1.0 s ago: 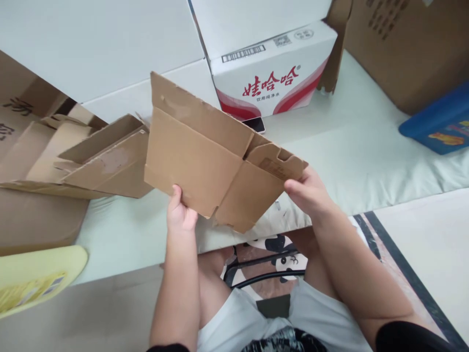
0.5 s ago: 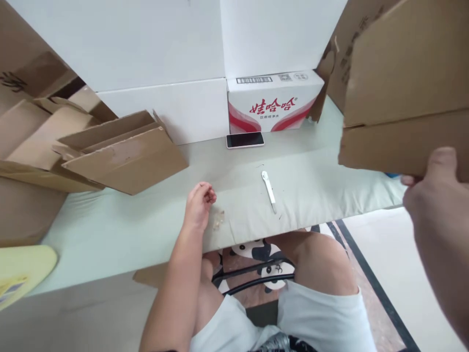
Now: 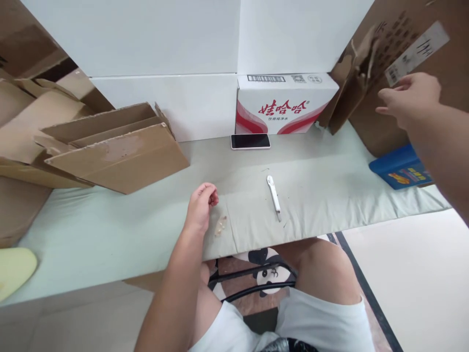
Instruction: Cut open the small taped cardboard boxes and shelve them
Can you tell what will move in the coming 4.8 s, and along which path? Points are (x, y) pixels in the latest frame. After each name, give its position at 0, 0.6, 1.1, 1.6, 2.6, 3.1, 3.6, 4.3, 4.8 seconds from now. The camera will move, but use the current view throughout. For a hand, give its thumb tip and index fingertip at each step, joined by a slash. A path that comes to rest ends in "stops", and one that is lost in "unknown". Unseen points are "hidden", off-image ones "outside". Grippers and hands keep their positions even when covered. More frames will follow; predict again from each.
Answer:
small brown cardboard box: (121, 153) (121, 153) (129, 177) (206, 202) (230, 198) (210, 167) (234, 194) (240, 192) (248, 193)
white utility knife: (274, 196) (274, 196) (274, 196) (274, 196) (274, 196) (274, 196) (274, 196) (275, 189) (317, 181)
left hand: (216, 189)/(214, 194) (168, 201)/(168, 207) (84, 216)/(92, 221) (184, 208)/(173, 185) (221, 236)/(212, 201) (182, 202)/(184, 195) (217, 213)/(214, 211) (230, 209)/(232, 202) (240, 212)/(243, 203)
right hand: (378, 94)/(391, 89) (241, 132)/(232, 123) (154, 168)/(168, 169) (256, 207)/(259, 196) (253, 196)/(258, 174) (269, 197)/(263, 175) (268, 213)/(253, 203) (273, 199)/(275, 191) (325, 177)/(317, 183)

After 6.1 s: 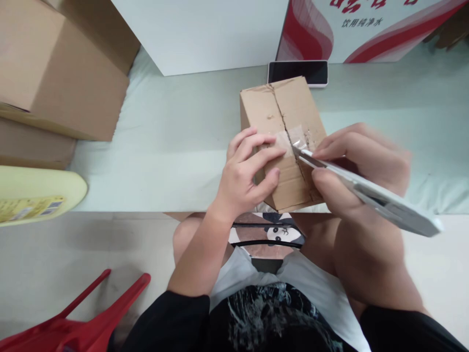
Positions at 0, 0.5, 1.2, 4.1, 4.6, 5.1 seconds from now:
small brown cardboard box: (284, 142) (252, 130) (252, 123) (272, 132) (344, 76) outside
white utility knife: (370, 193) (414, 160) (311, 141) stops
left hand: (277, 168)/(283, 154) (225, 145)/(226, 139) (214, 141)/(206, 124) (163, 127)/(187, 128) (178, 125)/(188, 132) (171, 118)/(181, 126)
right hand: (314, 174)/(314, 175) (392, 127)/(376, 126) (284, 173)/(280, 140) (360, 148)/(340, 140) unknown

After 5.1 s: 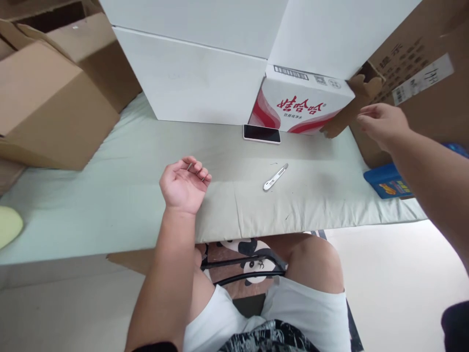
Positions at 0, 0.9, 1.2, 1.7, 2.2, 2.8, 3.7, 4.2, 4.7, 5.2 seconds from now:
small brown cardboard box: (55, 108) (6, 122) (93, 140) (213, 217) (223, 200) (228, 192) (228, 195) (219, 179) (245, 147) (246, 168)
left hand: (183, 157)/(189, 163) (27, 194)/(35, 204) outside (159, 162)/(150, 149) (133, 158)/(178, 165) (140, 171)/(177, 174) (187, 170)/(189, 167) unknown
right hand: (355, 119)/(356, 115) (36, 113)/outside (120, 132)/(124, 142) (262, 215)/(256, 228) (258, 205)/(267, 198) (261, 188)/(253, 171) (260, 217)/(245, 187) (266, 205)/(253, 163) (276, 191)/(280, 147) (259, 204)/(244, 178)

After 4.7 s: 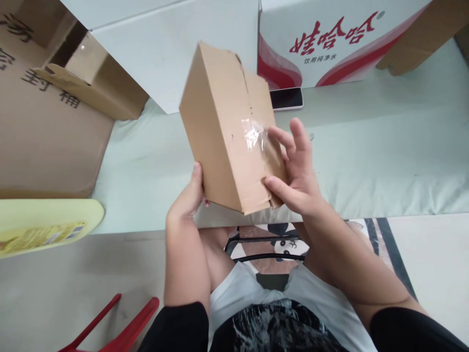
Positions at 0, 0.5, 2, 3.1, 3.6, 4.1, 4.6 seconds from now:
small brown cardboard box: (233, 127) (233, 155) (218, 167) (217, 165) (215, 166) stops
white utility knife: (301, 153) (301, 153) (290, 145) (275, 168) (271, 176) (273, 183) (277, 189)
left hand: (195, 159)/(220, 178) (192, 173)/(180, 148) (241, 194)/(226, 163) (247, 196)/(228, 169) (247, 195)/(224, 172) (249, 199)/(222, 174) (245, 195)/(223, 176)
right hand: (265, 181)/(274, 118) (250, 196)/(234, 166) (283, 130)/(259, 136) (220, 167)/(226, 168) (222, 174)/(219, 173) (223, 174)/(223, 179) (228, 180)/(225, 185)

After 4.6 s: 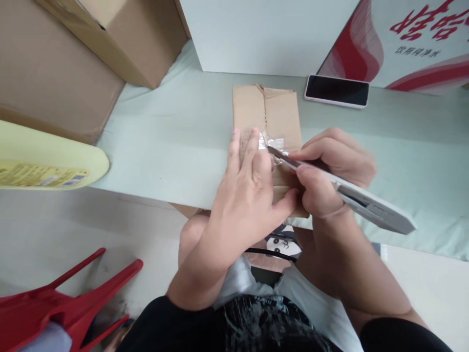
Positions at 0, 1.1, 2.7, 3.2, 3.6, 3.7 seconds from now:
small brown cardboard box: (267, 147) (247, 131) (255, 128) (260, 119) (270, 118) (270, 118)
white utility knife: (348, 194) (297, 150) hidden hidden hidden hidden
left hand: (299, 190)/(281, 160) (213, 143)/(196, 122) (184, 122)/(199, 127) (203, 130)/(215, 132) (224, 136)/(224, 129) (224, 136)/(223, 130)
right hand: (301, 167)/(295, 173) (300, 158)/(298, 142) (303, 167)/(320, 126) (286, 166)/(310, 125) (313, 147)/(338, 121) (321, 143)/(337, 122)

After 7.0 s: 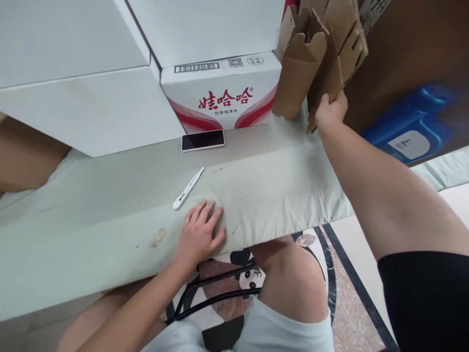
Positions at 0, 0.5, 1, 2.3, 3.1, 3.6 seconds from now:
small brown cardboard box: (337, 59) (307, 62) (260, 128) stops
small brown cardboard box: (28, 154) (28, 154) (28, 154) (28, 154) (12, 155) (94, 199)
left hand: (221, 226)/(221, 211) (221, 227)/(221, 210) (225, 228)/(225, 210) (133, 197)/(143, 197) outside (13, 257)/(16, 260)
right hand: (324, 98)/(328, 90) (294, 89)/(294, 82) (272, 169)/(272, 158) (221, 214)/(220, 208) (221, 214)/(220, 207) (220, 212)/(215, 200)

